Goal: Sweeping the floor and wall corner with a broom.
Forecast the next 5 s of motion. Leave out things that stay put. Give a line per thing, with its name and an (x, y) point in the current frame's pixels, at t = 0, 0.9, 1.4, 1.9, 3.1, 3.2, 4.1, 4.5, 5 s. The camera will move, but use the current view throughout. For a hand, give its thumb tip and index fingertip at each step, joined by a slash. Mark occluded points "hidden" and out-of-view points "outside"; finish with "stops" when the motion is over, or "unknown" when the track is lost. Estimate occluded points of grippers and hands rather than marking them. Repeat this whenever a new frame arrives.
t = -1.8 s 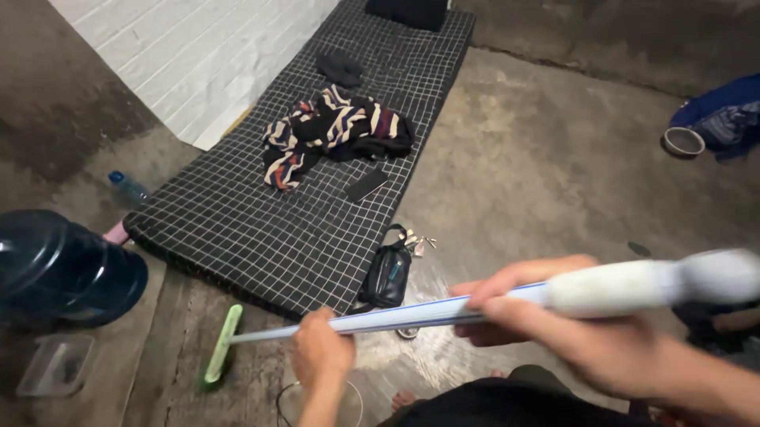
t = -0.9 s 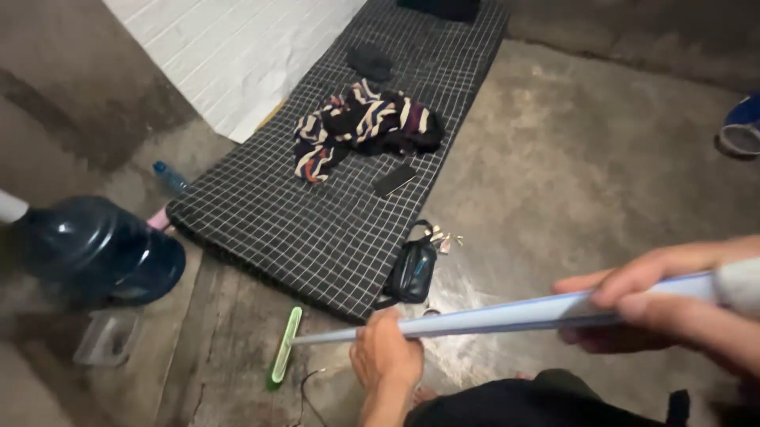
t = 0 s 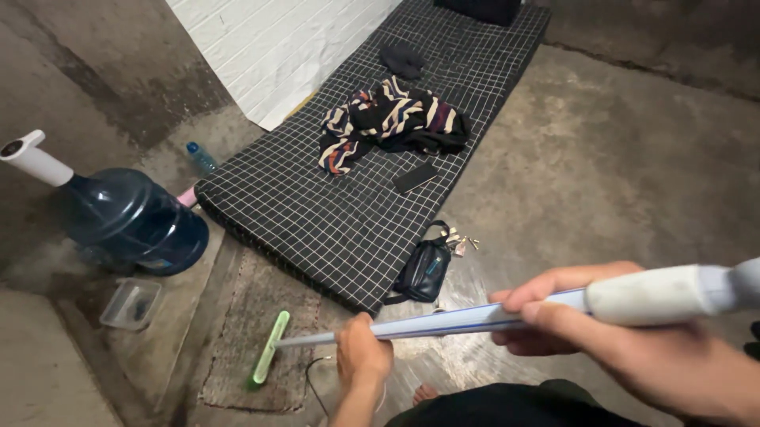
broom with pale blue handle and green head: (410, 327) (427, 306) (433, 322) (441, 326) (426, 318) (426, 321) (447, 326) (424, 324) (410, 317)
left hand: (377, 332)/(372, 326) (395, 307)/(391, 302) (402, 318)/(397, 308) (409, 324)/(408, 317) (390, 317)/(387, 309) (386, 322)/(383, 316) (420, 326)/(402, 319) (392, 330)/(386, 320) (383, 320)/(377, 310)
right hand: (552, 299)/(530, 301) (583, 308)/(555, 303) (598, 347)/(580, 347) (606, 355)/(600, 352) (555, 336)/(532, 340) (529, 334)/(509, 338) (589, 331)/(577, 342) (524, 334)/(508, 339) (497, 329)/(486, 334)

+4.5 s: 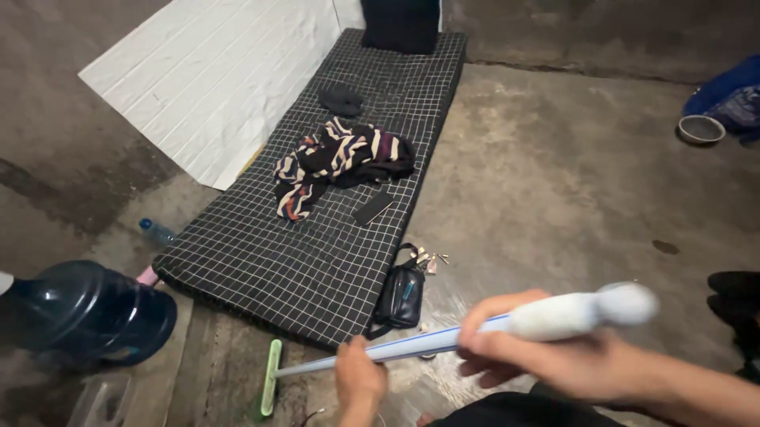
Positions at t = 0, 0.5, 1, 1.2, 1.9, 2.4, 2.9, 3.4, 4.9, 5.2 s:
broom with pale blue handle and green head: (398, 349) (383, 345) (355, 338) (377, 337) (387, 350) (409, 341) (404, 341) (404, 341) (333, 355) (348, 366)
left hand: (375, 361)/(367, 351) (363, 352)/(356, 344) (337, 340)/(332, 336) (364, 354)/(361, 340) (377, 355)/(361, 325) (392, 351)/(388, 337) (383, 346)/(384, 335) (383, 345)/(374, 330) (317, 365)/(318, 355) (332, 378)/(332, 364)
right hand: (476, 343)/(465, 351) (454, 342)/(447, 350) (410, 339)/(404, 344) (469, 317)/(460, 327) (500, 332)/(493, 336) (529, 322)/(524, 330) (522, 318)/(509, 326) (510, 320)/(503, 327) (417, 331)/(412, 336) (422, 347)/(425, 358)

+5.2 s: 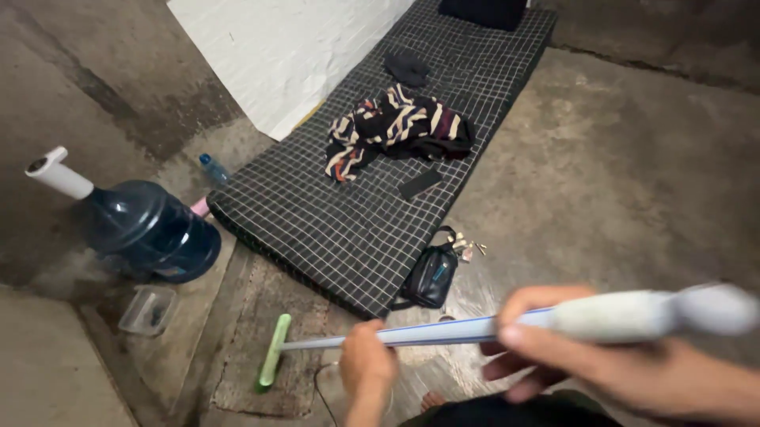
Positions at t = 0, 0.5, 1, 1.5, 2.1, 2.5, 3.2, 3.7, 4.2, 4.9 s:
broom with pale blue handle and green head: (410, 336) (440, 335) (463, 328) (431, 326) (428, 313) (426, 310) (430, 318) (436, 310) (439, 294) (411, 282)
left hand: (384, 344)/(385, 330) (417, 344)/(417, 331) (437, 338)/(444, 325) (401, 332)/(398, 314) (397, 317)/(395, 313) (391, 318)/(386, 312) (398, 320)/(393, 314) (402, 315)/(396, 310) (412, 297)/(408, 290) (386, 287)/(385, 283)
right hand: (510, 334)/(508, 345) (580, 305)/(583, 326) (655, 267)/(664, 283) (536, 322)/(536, 334) (523, 311)/(496, 306) (526, 310)/(517, 321) (544, 312)/(529, 317) (554, 304)/(539, 312) (568, 277)/(550, 282) (507, 270)/(493, 273)

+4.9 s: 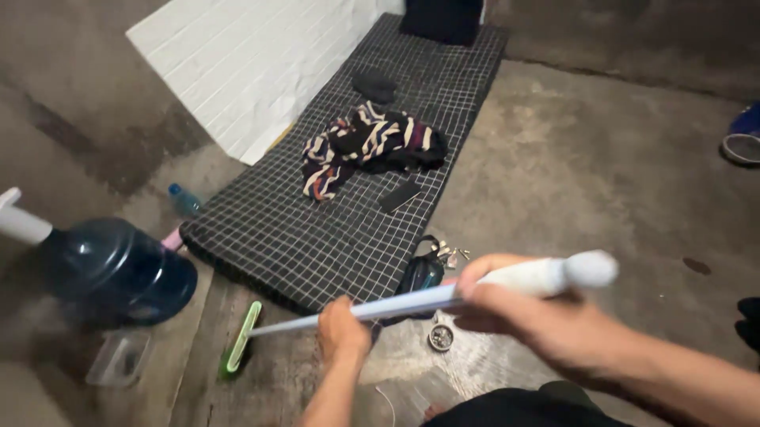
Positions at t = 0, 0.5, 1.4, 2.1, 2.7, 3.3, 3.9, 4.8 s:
broom with pale blue handle and green head: (380, 308) (389, 314) (387, 315) (369, 311) (447, 330) (519, 341) (564, 347) (617, 350)
left hand: (356, 315)/(355, 310) (370, 320)/(359, 316) (366, 326)/(365, 316) (351, 312)/(345, 312) (422, 333)/(417, 325) (474, 350)/(465, 334) (512, 360)/(504, 348) (563, 356)/(551, 351)
right hand: (470, 288)/(457, 293) (483, 295)/(473, 296) (501, 282)/(491, 288) (444, 303)/(438, 310) (567, 323)/(572, 333) (669, 327)/(666, 338) (749, 328)/(739, 333) outside

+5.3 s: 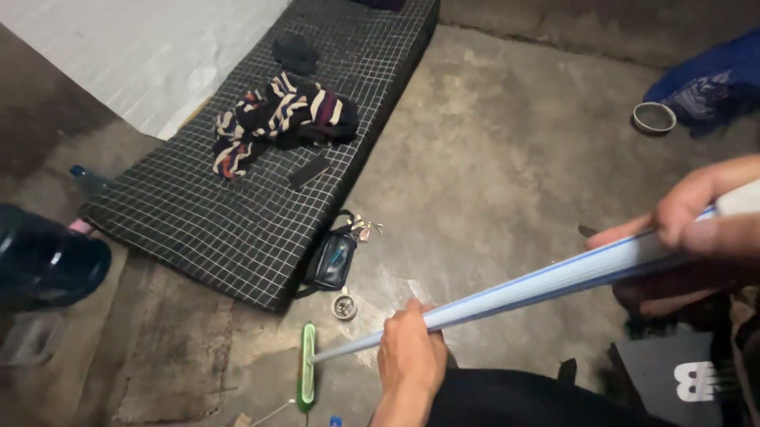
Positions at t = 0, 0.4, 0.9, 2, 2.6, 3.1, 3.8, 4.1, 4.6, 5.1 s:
broom with pale blue handle and green head: (457, 312) (444, 291) (448, 285) (487, 252) (487, 218) (475, 214) (485, 184) (473, 205) (482, 205) (474, 201)
left hand: (431, 319)/(426, 313) (422, 309)/(415, 304) (420, 311)/(413, 312) (467, 283)/(457, 285) (462, 256)/(455, 257) (459, 250)/(452, 250) (475, 214)/(465, 215) (466, 222)/(455, 237) (476, 220)/(463, 228) (468, 226)/(458, 228)
right hand: (684, 235)/(674, 231) (673, 191)/(665, 186) (573, 177)/(574, 176) (563, 115)/(559, 120) (574, 89)/(564, 102) (504, 164)/(489, 178) (505, 136)/(503, 152) (492, 162)/(490, 177) (497, 174)/(497, 186) (487, 165)/(486, 179)

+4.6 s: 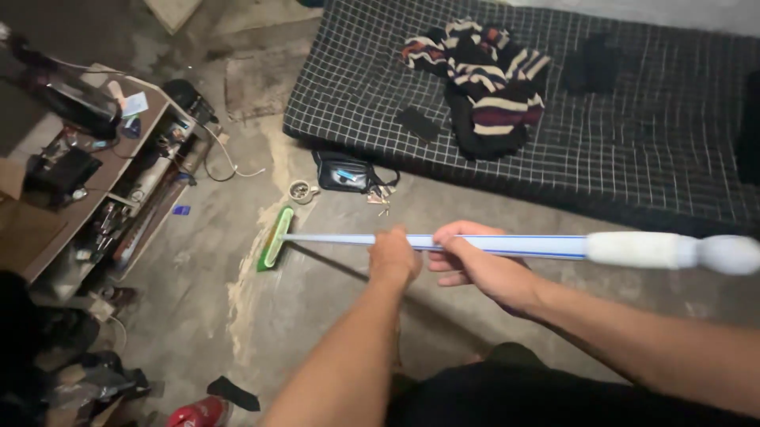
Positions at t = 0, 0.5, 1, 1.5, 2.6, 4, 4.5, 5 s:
broom with pale blue handle and green head: (422, 242) (421, 229) (410, 173) (429, 153) (494, 186) (554, 164) (582, 176) (603, 205)
left hand: (414, 247)/(405, 237) (405, 239)/(403, 231) (397, 190)/(394, 184) (416, 178)/(415, 172) (456, 201)/(450, 206) (522, 184)/(526, 185) (550, 193)/(554, 194) (585, 206)/(587, 207)
right hand: (445, 237)/(434, 242) (446, 216)/(432, 222) (435, 129)/(424, 147) (459, 101)/(446, 123) outside outside outside unknown

